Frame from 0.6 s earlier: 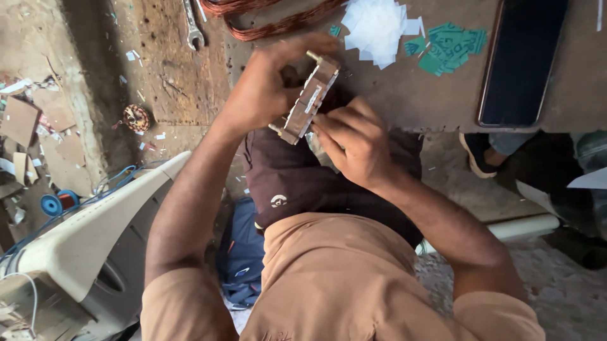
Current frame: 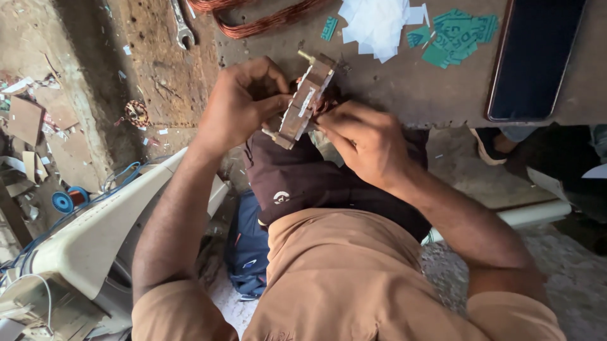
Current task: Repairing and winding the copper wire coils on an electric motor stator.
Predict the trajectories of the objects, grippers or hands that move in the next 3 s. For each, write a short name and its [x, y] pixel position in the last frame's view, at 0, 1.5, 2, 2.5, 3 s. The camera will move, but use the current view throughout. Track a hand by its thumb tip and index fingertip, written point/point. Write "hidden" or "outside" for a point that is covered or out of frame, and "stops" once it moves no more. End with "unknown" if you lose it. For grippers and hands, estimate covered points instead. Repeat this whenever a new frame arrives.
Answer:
left hand: [291, 98]/[286, 95] [285, 109]/[291, 105] [281, 109]/[291, 102] [281, 111]/[295, 97] [277, 107]/[288, 95]
right hand: [323, 130]/[321, 123] [311, 123]/[313, 113] [310, 121]/[312, 110] [309, 125]/[311, 116] [309, 124]/[310, 109]

